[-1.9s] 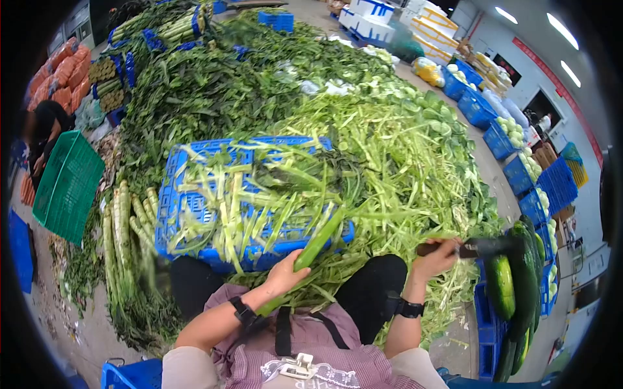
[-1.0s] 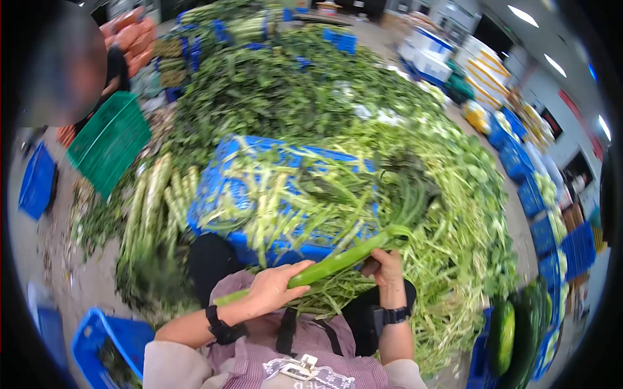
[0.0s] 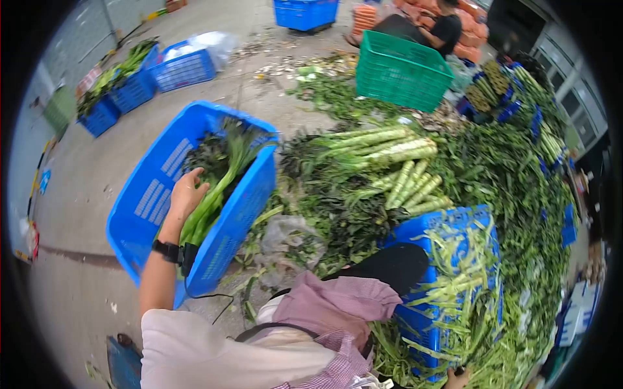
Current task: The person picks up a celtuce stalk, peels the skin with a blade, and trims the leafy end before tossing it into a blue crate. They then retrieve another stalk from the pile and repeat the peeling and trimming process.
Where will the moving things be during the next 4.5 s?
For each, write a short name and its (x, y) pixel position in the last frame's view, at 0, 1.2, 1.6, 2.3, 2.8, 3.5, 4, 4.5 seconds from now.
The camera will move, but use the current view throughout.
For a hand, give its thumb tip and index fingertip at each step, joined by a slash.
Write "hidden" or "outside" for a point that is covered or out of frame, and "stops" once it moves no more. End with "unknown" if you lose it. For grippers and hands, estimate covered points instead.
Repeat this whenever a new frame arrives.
leafy celtuce stalk: (389, 159) (403, 152) (423, 184) (429, 345) (441, 352) stops
wooden-handled peeling knife: (461, 366) hidden (435, 369) (454, 359) (457, 361) (457, 379) outside outside
left hand: (206, 186)/(201, 169) (383, 162)/(379, 154) (387, 176)/(379, 188) (418, 330)/(412, 328) (415, 334)/(400, 343) (411, 335)/(401, 344) (405, 339)/(406, 335) (411, 334)/(405, 338)
right hand: (450, 369)/(457, 364) (428, 368)/(436, 363) outside (430, 374)/(447, 373) (435, 379)/(450, 377) outside outside outside

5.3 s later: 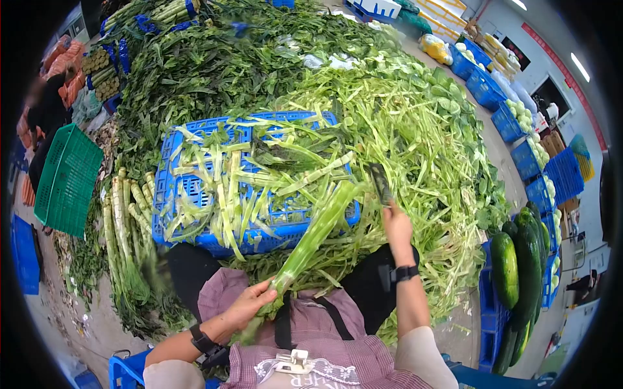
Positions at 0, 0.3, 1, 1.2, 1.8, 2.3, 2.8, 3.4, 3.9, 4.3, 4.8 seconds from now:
wooden-handled peeling knife: (383, 187) (282, 280) (382, 188) (313, 238) (290, 246) (310, 230) (321, 225) (390, 191) (382, 194) (302, 235) (339, 204)
left hand: (275, 290)/(279, 279) (264, 286)/(276, 289) (264, 287)/(279, 298) (262, 282)/(279, 297) (272, 291)/(276, 278) (265, 289)/(279, 282) (266, 294)/(278, 295) (264, 298)/(280, 301) (263, 292)/(279, 293) (260, 289)/(275, 303) (255, 291)/(280, 294)
right hand: (384, 209)/(388, 202) (314, 286)/(303, 273) (385, 213)/(390, 205) (336, 263)/(334, 245) (325, 264)/(324, 252) (338, 250)/(334, 239) (342, 250)/(342, 236) (390, 213)/(391, 207) (382, 219)/(388, 210) (331, 253)/(329, 243) (355, 230)/(357, 216)

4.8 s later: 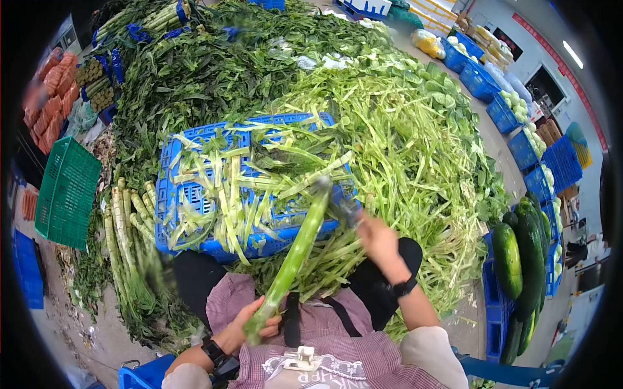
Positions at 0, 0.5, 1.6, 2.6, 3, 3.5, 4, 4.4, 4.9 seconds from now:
leafy celtuce stalk: (290, 266) (285, 268) (208, 212) (278, 239) (298, 239) (297, 251) (297, 251) (299, 251) (301, 242)
wooden-handled peeling knife: (341, 204) (345, 196) (399, 198) (333, 197) (288, 252) (304, 234) (304, 231) (302, 240) (359, 191)
left hand: (263, 295)/(287, 296) (253, 292)/(267, 305) (194, 241)/(212, 249) (276, 258)/(276, 254) (288, 270)/(290, 259) (284, 266)/(284, 256) (289, 271)/(291, 266) (298, 276)/(299, 274) (294, 273)/(290, 265)
right hand: (358, 229)/(359, 215) (355, 227)/(362, 228) (392, 222)/(401, 225) (353, 229)/(356, 206) (319, 266)/(310, 249) (336, 248)/(329, 231) (336, 249)/(332, 231) (335, 258)/(329, 241) (362, 206)/(367, 194)

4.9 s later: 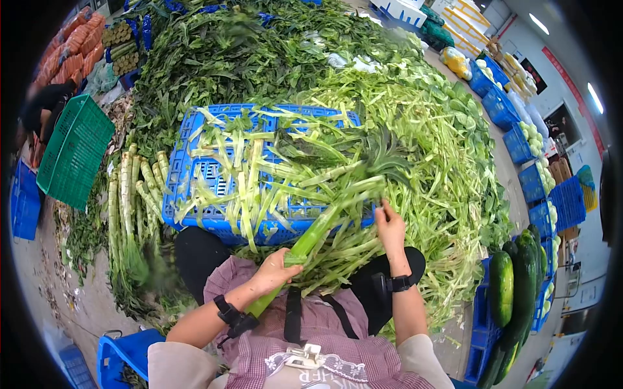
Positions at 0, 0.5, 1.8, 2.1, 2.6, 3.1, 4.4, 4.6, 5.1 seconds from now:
leafy celtuce stalk: (313, 235) (314, 240) (322, 195) (323, 225) (326, 242) (335, 266) (307, 230) (309, 185) (297, 195)
wooden-handled peeling knife: (377, 194) (347, 203) (413, 207) (394, 227) (399, 216) (388, 216) (337, 211) (358, 202) (377, 220)
left hand: (303, 266)/(299, 257) (305, 271)/(297, 261) (301, 239)/(287, 213) (370, 254)/(369, 205) (292, 250)/(291, 242) (312, 278)/(315, 266) (294, 265)/(296, 252) (294, 225)/(292, 203) (274, 216)/(297, 216)
right hand: (378, 210)/(384, 199) (363, 228)/(366, 212) (417, 234)/(396, 232) (409, 251)/(377, 254) (391, 250)/(398, 231) (365, 249)/(378, 228) (348, 243)/(355, 223) (355, 238)/(368, 217) (368, 248)/(385, 231)

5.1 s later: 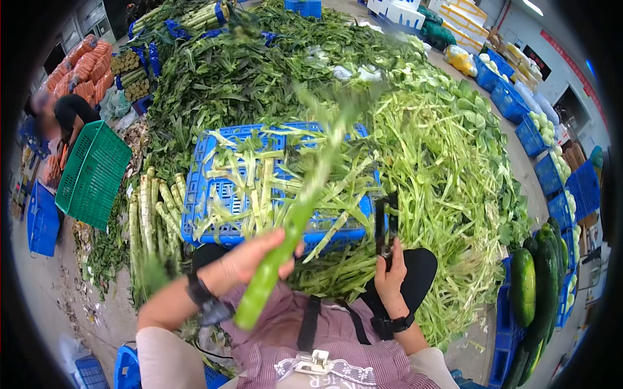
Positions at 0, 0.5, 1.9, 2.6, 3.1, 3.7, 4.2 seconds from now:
leafy celtuce stalk: (302, 209) (321, 250) (310, 259) (312, 262) (309, 272) (315, 268) (321, 258)
wooden-handled peeling knife: (386, 229) (305, 270) (356, 209) (364, 214) (328, 249) (347, 222) (340, 230)
left hand: (280, 229)/(305, 229) (293, 280)/(308, 291) (293, 274)/(305, 275) (305, 291)/(308, 267) (309, 295)/(310, 286) (312, 296)/(312, 283) (313, 297)/(308, 280)
right hand: (379, 256)/(394, 238) (337, 283)/(328, 267) (361, 225)/(362, 209) (368, 232)/(372, 216) (356, 272)/(351, 257) (365, 248)/(366, 231) (363, 257)/(362, 242)

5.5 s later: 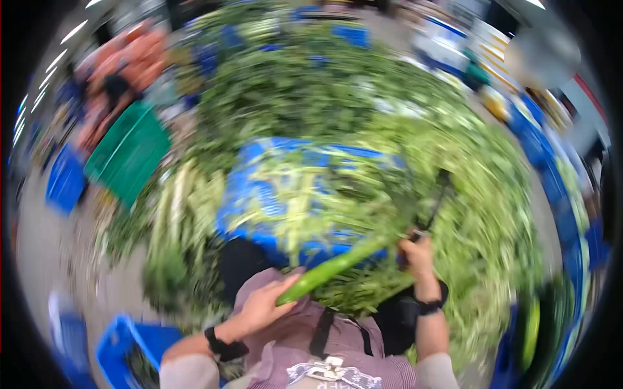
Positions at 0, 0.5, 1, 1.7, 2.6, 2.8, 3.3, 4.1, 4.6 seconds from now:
wooden-handled peeling knife: (433, 206) hidden hidden (356, 273) (372, 203) (366, 204) (369, 214) stops

